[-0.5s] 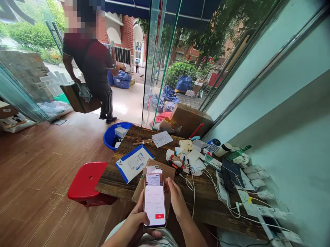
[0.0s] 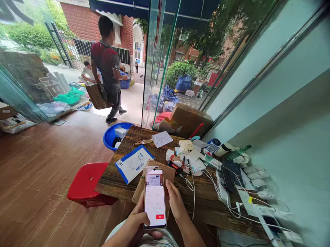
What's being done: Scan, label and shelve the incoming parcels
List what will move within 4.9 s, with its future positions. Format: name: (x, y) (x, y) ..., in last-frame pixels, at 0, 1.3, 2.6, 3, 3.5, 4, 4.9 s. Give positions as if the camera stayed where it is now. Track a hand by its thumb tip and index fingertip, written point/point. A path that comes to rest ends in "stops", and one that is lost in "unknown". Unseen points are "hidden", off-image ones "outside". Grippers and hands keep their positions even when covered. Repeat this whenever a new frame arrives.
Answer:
smartphone: (155, 198) (170, 203) (172, 205) (170, 204) (168, 205) (160, 202) (153, 196)
left hand: (148, 225)/(148, 186) (158, 216)/(165, 189) (162, 221)/(162, 192) (160, 219)/(165, 192) (158, 219)/(165, 191) (150, 217)/(154, 187) (145, 211)/(146, 186)
right hand: (166, 179)/(157, 184) (175, 209)/(169, 195) (175, 210)/(171, 195) (177, 208)/(170, 197) (177, 200)/(169, 196) (168, 185)/(164, 194) (164, 183)/(157, 186)

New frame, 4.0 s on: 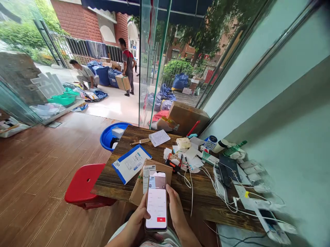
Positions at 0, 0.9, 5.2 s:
smartphone: (157, 201) (150, 195) outside
left hand: (146, 217)/(151, 187) (142, 211)/(143, 186) unknown
right hand: (164, 184)/(160, 193) (160, 182)/(154, 185) (159, 228)/(132, 246)

